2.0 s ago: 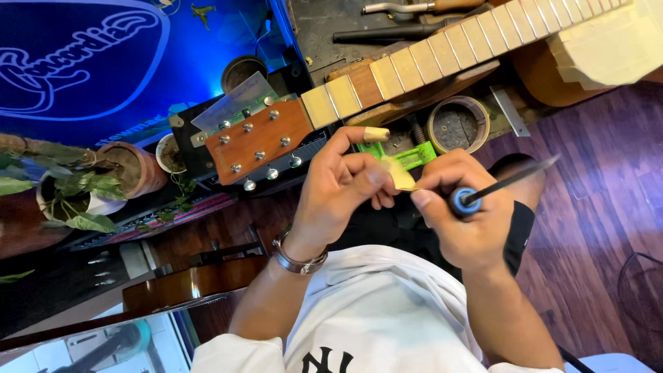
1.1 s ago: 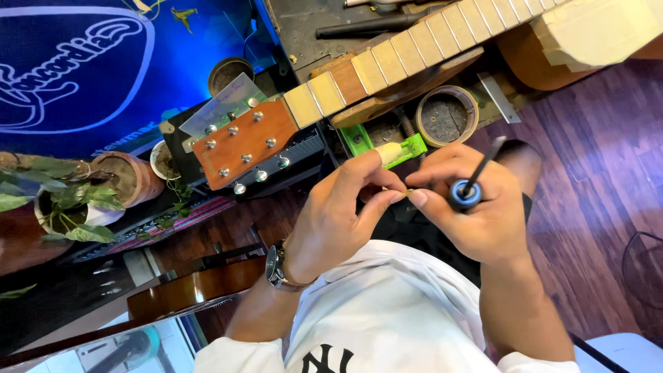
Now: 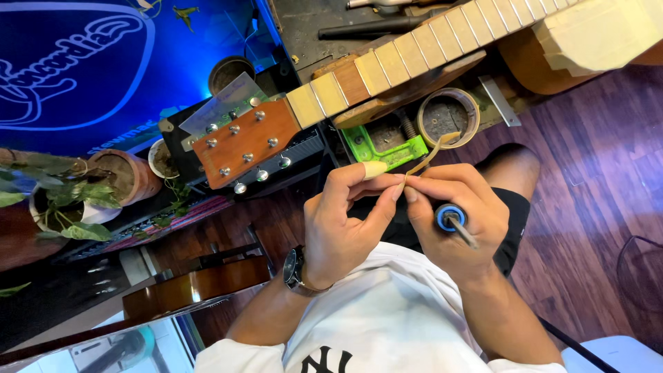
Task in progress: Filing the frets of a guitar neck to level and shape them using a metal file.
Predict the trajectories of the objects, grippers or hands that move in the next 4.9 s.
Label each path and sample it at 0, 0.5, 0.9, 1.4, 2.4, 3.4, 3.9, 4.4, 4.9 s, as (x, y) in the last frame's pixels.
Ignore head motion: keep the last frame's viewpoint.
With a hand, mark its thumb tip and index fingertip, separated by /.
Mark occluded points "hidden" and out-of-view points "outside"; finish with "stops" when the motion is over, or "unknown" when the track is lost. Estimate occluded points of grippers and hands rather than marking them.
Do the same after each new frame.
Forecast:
metal file with blue and black handle: (456, 224) (484, 165) (475, 179) (513, 139) (510, 58) (419, 156) (425, 149) (426, 115) (427, 105)
strip of masking tape: (425, 162) (403, 162) (415, 169) (390, 192) (327, 160) (355, 166) (350, 151) (365, 125) (352, 121)
strip of masking tape: hidden (414, 186) (408, 190) (438, 177) (431, 78) (444, 73) stops
left hand: (398, 190)/(376, 169) (394, 196)/(363, 171) (399, 189)/(370, 161) (366, 199)/(340, 178) (312, 173)/(285, 154) (335, 165)/(319, 146) (328, 165)/(302, 136) (327, 78)/(311, 54) (366, 124)/(355, 82)
right hand: (410, 186)/(412, 181) (428, 179)/(426, 185) (418, 183)/(418, 188) (464, 163)/(463, 166) (442, 64)/(471, 70) (377, 164)/(372, 155) (373, 160)/(375, 157) (375, 122)/(383, 109) (365, 114)/(384, 103)

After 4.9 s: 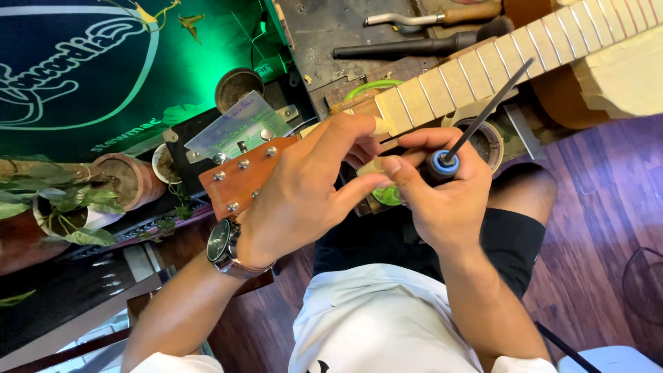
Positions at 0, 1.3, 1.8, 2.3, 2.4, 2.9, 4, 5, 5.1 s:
metal file with blue and black handle: (454, 151) (424, 160) (390, 158) (405, 170) (408, 172) (410, 174) (403, 183) (468, 198) (473, 198)
strip of masking tape: (373, 168) (357, 131) (364, 127) (373, 127) (374, 127) (375, 128) (375, 129) (367, 124) (368, 124)
left hand: (389, 176)/(379, 135) (370, 89)/(367, 71) (372, 93)/(369, 67) (370, 89)/(367, 63) (370, 88)/(369, 61) (368, 87)/(370, 61) (368, 84)/(372, 67) (374, 126)/(362, 83) (375, 128)/(362, 84)
right hand: (386, 157)/(407, 145) (380, 156)/(388, 129) (378, 149)/(372, 153) (394, 149)/(387, 147) (394, 148)/(387, 146) (396, 149)/(386, 144) (397, 155)/(388, 146) (438, 165)/(437, 160) (444, 166)/(441, 161)

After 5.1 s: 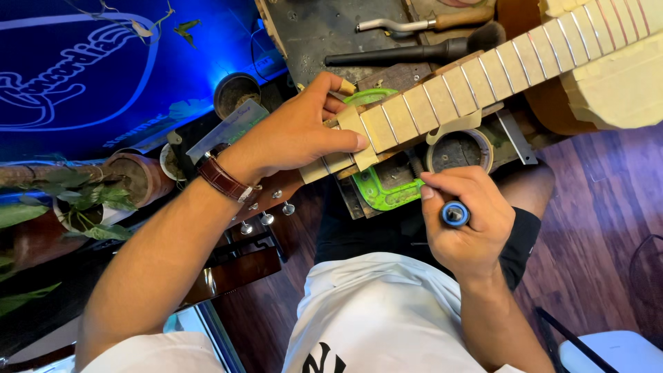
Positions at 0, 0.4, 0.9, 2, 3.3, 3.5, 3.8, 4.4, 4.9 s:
metal file with blue and black handle: (455, 214) (467, 220) (481, 228) (496, 229) (513, 162) (518, 132) (520, 129) (487, 174) (440, 171)
strip of masking tape: (457, 125) (457, 125) (457, 125) (457, 125) (457, 125) (457, 125) (451, 128) (399, 189) (355, 164)
left hand: (362, 145)/(353, 96) (363, 159)/(330, 82) (368, 157)/(330, 94) (356, 174)/(345, 147) (350, 182)/(323, 77) (346, 174)/(319, 67) (349, 173)/(317, 67) (407, 220)/(400, 137) (375, 164)/(353, 108)
right hand: (428, 182)/(425, 178) (441, 189)/(438, 185) (455, 194)/(453, 192) (469, 199)/(467, 197) (464, 163)/(462, 143) (467, 133)/(467, 135) (464, 127)/(469, 131) (416, 183)/(429, 181) (368, 196)/(389, 166)

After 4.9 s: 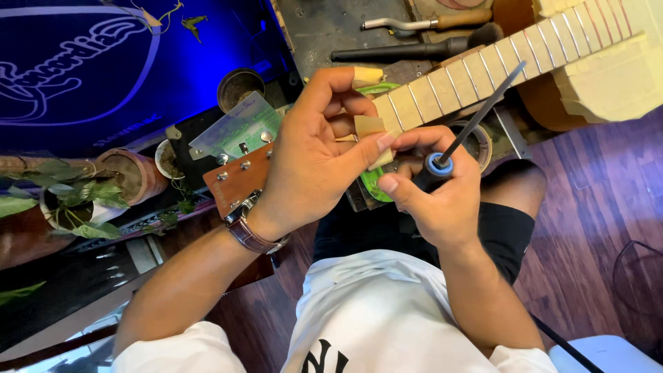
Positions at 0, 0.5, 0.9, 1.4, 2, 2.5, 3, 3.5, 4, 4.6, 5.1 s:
metal file with blue and black handle: (450, 151) (449, 150) (421, 148) (414, 145) (413, 145) (410, 146) (411, 147) (421, 156) (439, 157) (471, 85) (436, 48)
strip of masking tape: (373, 138) (375, 134) (366, 135) (365, 131) (365, 130) (364, 131) (364, 130) (362, 120) stops
left hand: (389, 141)/(370, 86) (391, 139)/(367, 92) (351, 112)/(351, 89) (353, 105)/(350, 81) (353, 101)/(348, 79) (352, 105)/(348, 79) (348, 107)/(344, 70) (352, 137)/(357, 144) (329, 152)/(334, 151) (337, 164)/(307, 114) (336, 162)/(305, 116)
right hand: (380, 175)/(400, 148) (389, 159)/(398, 157) (380, 150)/(384, 160) (375, 152)/(385, 166) (375, 152)/(385, 166) (374, 152)/(384, 166) (376, 154)/(384, 168) (387, 159)/(395, 173) (400, 157)/(406, 172) (420, 125)/(421, 116) (390, 88)/(395, 75)

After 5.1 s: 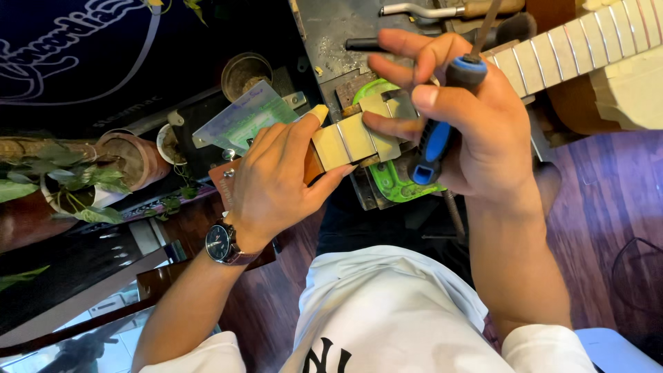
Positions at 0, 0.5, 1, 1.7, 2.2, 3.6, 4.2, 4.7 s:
metal file with blue and black handle: (474, 54) (576, 166) (589, 189) (581, 201) (577, 197) (554, 200) (491, 187) (437, 205)
strip of masking tape: (355, 138) (355, 138) (394, 128) (389, 125) (389, 124) (378, 124) stops
strip of masking tape: (380, 126) (386, 128) (409, 114) (406, 111) (407, 111) (405, 119) stops
acoustic guitar with taped fretboard: (506, 73) (506, 73) (521, 84) (515, 79) (512, 77) (490, 84) stops
left hand: (350, 165)/(319, 116) (387, 160)/(367, 117) (393, 149)/(386, 101) (405, 157)/(383, 80) (377, 151)/(389, 91) (369, 164)/(364, 105) (369, 170)/(374, 146) (366, 162)/(366, 146)
right hand: (418, 96)/(424, 81) (507, 188)/(514, 175) (521, 203)/(524, 195) (516, 215)/(519, 207) (515, 213)/(517, 204) (499, 213)/(501, 208) (466, 236)/(503, 170) (447, 250)/(456, 203)

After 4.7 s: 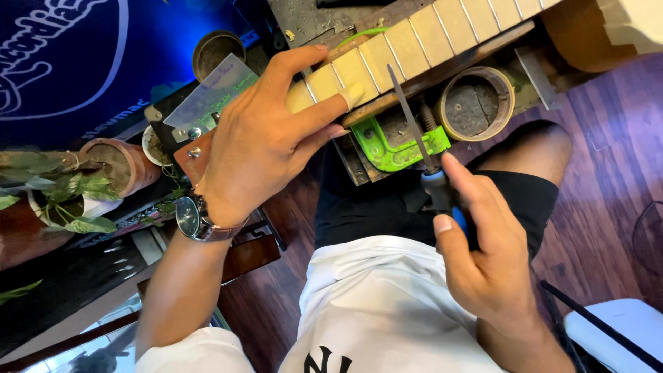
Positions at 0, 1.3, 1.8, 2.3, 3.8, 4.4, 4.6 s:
metal file with blue and black handle: (429, 166) (408, 161) (385, 111) (409, 162) (414, 172) (393, 123) (407, 154)
left hand: (342, 124)/(340, 104) (318, 126)/(359, 98) (336, 126)/(349, 103) (319, 126)/(354, 102) (327, 131)/(369, 100) (330, 127)/(350, 105) (323, 130)/(360, 102)
right hand: (445, 215)/(450, 160) (421, 224)/(413, 174) (400, 172)/(393, 115) (425, 221)/(427, 172) (436, 227)/(421, 187) (407, 183)/(406, 127) (422, 211)/(427, 163)

